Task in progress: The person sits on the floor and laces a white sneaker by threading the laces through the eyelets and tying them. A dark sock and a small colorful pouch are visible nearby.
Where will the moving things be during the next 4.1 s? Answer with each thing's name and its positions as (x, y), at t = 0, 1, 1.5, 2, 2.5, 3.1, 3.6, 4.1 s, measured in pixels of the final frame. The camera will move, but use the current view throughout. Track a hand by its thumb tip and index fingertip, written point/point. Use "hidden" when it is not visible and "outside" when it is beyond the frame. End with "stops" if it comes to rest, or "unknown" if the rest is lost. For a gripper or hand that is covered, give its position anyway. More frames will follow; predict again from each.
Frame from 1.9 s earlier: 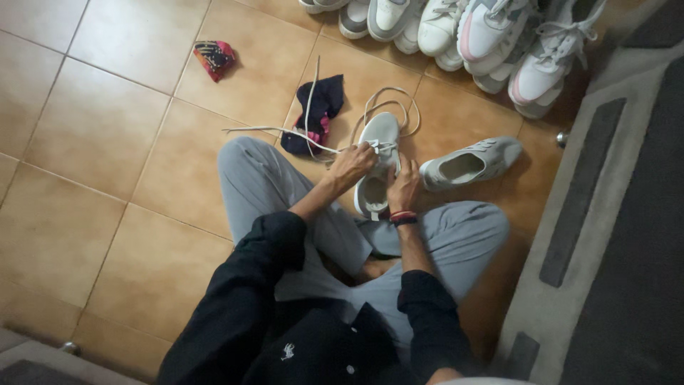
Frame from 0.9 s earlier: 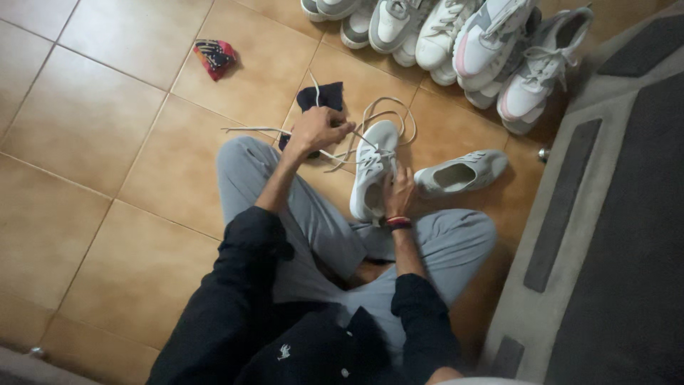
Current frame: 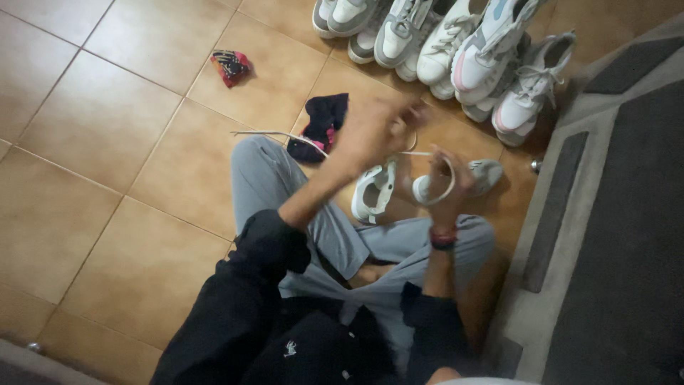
white sneaker: (376, 184) (386, 181) (393, 178) (393, 178) (393, 178) (393, 178) (393, 178) (388, 174)
white shoelace: (417, 154) (456, 171) (479, 181) (509, 190) (508, 177) (430, 136) (404, 160) (386, 148)
left hand: (417, 130)/(420, 109) (403, 162)/(407, 157) (450, 175)/(458, 173) (508, 192)/(512, 182) (491, 172)/(490, 165) (419, 126)/(423, 113) (413, 164)/(416, 157) (400, 167)/(400, 164)
right hand: (434, 157)/(439, 151) (538, 183)/(535, 184) (539, 182)/(536, 181) (541, 183)/(538, 186) (540, 194)/(546, 188) (461, 164)/(461, 163) (418, 163)/(416, 161) (405, 171)/(407, 175)

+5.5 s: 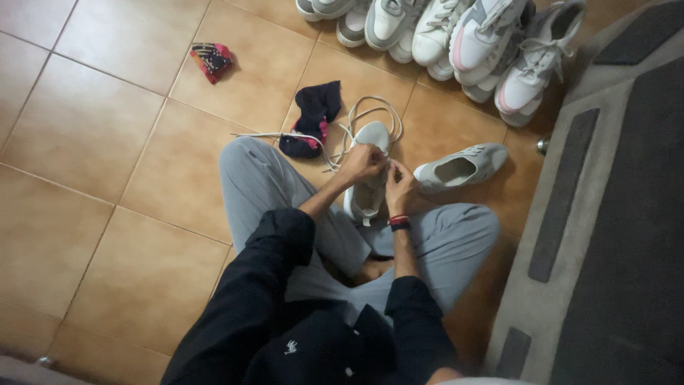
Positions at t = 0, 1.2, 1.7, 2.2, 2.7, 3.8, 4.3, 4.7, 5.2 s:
white shoelace: (353, 148) (383, 159) (428, 182) (432, 180) (386, 164) (384, 166) (384, 166) (396, 160) (398, 153)
left hand: (384, 163)/(381, 160) (355, 171)/(353, 162) (351, 176)/(351, 165) (362, 171)/(352, 164) (361, 157)/(364, 155) (366, 169)/(370, 155) (366, 179)/(363, 163) (388, 174)/(391, 159) (388, 163)/(388, 161)
right hand: (392, 164)/(394, 161) (419, 176)/(422, 175) (609, 270)/(607, 263) (616, 254)/(613, 240) (412, 167)/(414, 163) (395, 170)/(400, 171) (396, 168)/(397, 169) (427, 153)/(417, 148) (408, 119)/(397, 110)

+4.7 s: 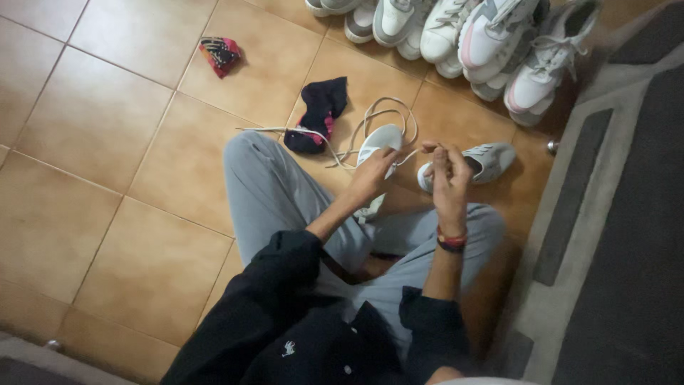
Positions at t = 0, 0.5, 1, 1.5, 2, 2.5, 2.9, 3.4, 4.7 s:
white sneaker: (377, 171) (375, 177) (375, 196) (375, 196) (375, 196) (375, 196) (373, 180) (370, 178) (378, 176)
white shoelace: (406, 158) (413, 150) (400, 157) (406, 162) (397, 154) (411, 179) (401, 178) (374, 168) (354, 164)
left hand: (396, 173)/(401, 158) (397, 161)/(396, 160) (407, 152)/(407, 142) (411, 139)/(411, 129) (410, 124)/(402, 109) (400, 137)/(402, 120) (374, 181)/(367, 175) (358, 167)/(357, 166) (297, 159)/(299, 152)
right hand: (438, 151)/(428, 147) (425, 115)/(413, 106) (398, 110)/(389, 96) (405, 110)/(391, 93) (430, 122)/(414, 93) (448, 127)/(445, 119) (434, 153)/(434, 149) (367, 173)/(370, 173) (381, 199)/(390, 206)

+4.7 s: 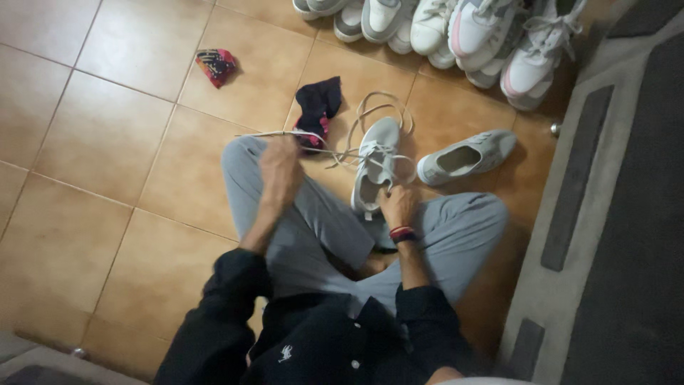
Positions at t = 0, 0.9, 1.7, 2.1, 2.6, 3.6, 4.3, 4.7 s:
white shoelace: (347, 156) (329, 149) (351, 160) (347, 155) (355, 153) (365, 152) (355, 149) (357, 146)
left hand: (290, 155)/(291, 148) (276, 135)/(273, 135) (359, 163)/(355, 163) (360, 165)/(359, 158) (364, 157)/(359, 153) (366, 158)/(367, 154) (354, 150)/(344, 146) (358, 131)/(366, 120)
right hand: (380, 189)/(390, 196) (385, 185)/(399, 186) (395, 179)/(395, 156) (393, 180)/(395, 156) (394, 181)/(393, 158) (391, 179)/(393, 158) (392, 182)/(395, 160) (380, 171)/(386, 154)

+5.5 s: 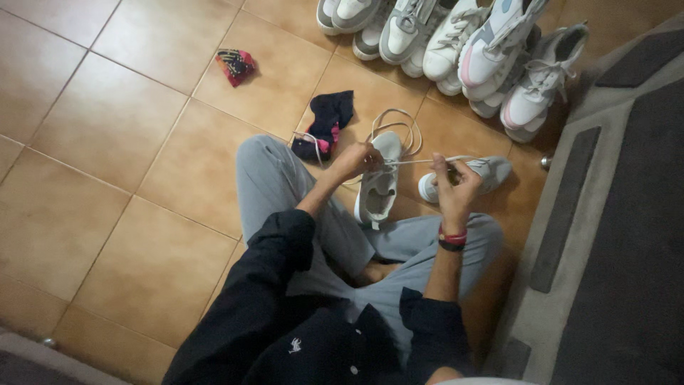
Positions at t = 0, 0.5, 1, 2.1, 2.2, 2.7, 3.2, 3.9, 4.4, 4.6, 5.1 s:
white shoelace: (408, 161) (423, 166) (446, 163) (470, 160) (469, 159) (405, 160) (383, 168) (384, 166) (402, 176) (420, 179) (452, 200)
left hand: (374, 166)/(379, 162) (391, 170)/(394, 165) (436, 169)/(437, 163) (434, 162)/(433, 157) (442, 161)/(453, 136) (410, 161)/(409, 153) (393, 175)/(390, 174) (395, 174)/(392, 172) (382, 178)/(381, 157) (377, 179)/(376, 156) (384, 177)/(376, 155)
right hand: (437, 156)/(434, 165) (447, 160)/(452, 152) (458, 159)/(462, 153) (536, 163)/(530, 161) (523, 163)/(519, 163) (420, 173)/(422, 166) (405, 179)/(405, 175) (407, 178)/(404, 175) (426, 182)/(427, 182) (467, 191)/(470, 195) (604, 269)/(602, 269)

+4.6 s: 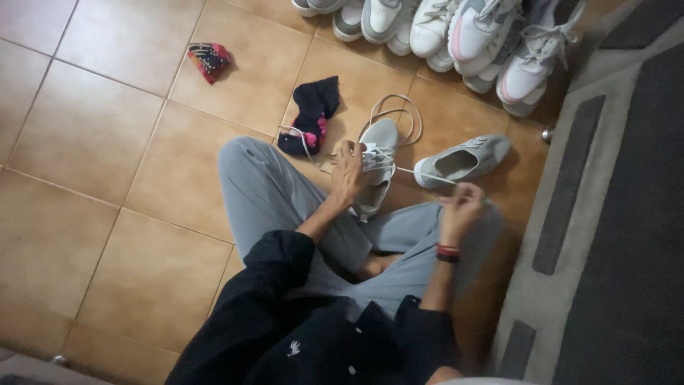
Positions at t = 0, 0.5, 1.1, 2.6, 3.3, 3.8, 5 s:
white sneaker: (374, 168) (375, 169) (371, 169) (355, 166) (355, 166) (355, 166) (365, 168)
white shoelace: (411, 171) (446, 191) (451, 189) (365, 152) (346, 127) (375, 144) (376, 156)
left hand: (367, 174)/(364, 150) (374, 172)/(364, 149) (375, 170)/(364, 157) (360, 142)/(341, 144) (352, 137)/(350, 132) (369, 152)/(372, 129) (370, 156)/(368, 151)
right hand: (462, 182)/(465, 185) (606, 260)/(604, 258) (591, 229)/(595, 218) (390, 169)/(386, 174) (371, 144)/(389, 124) (373, 147)/(391, 133) (389, 166)/(392, 161)

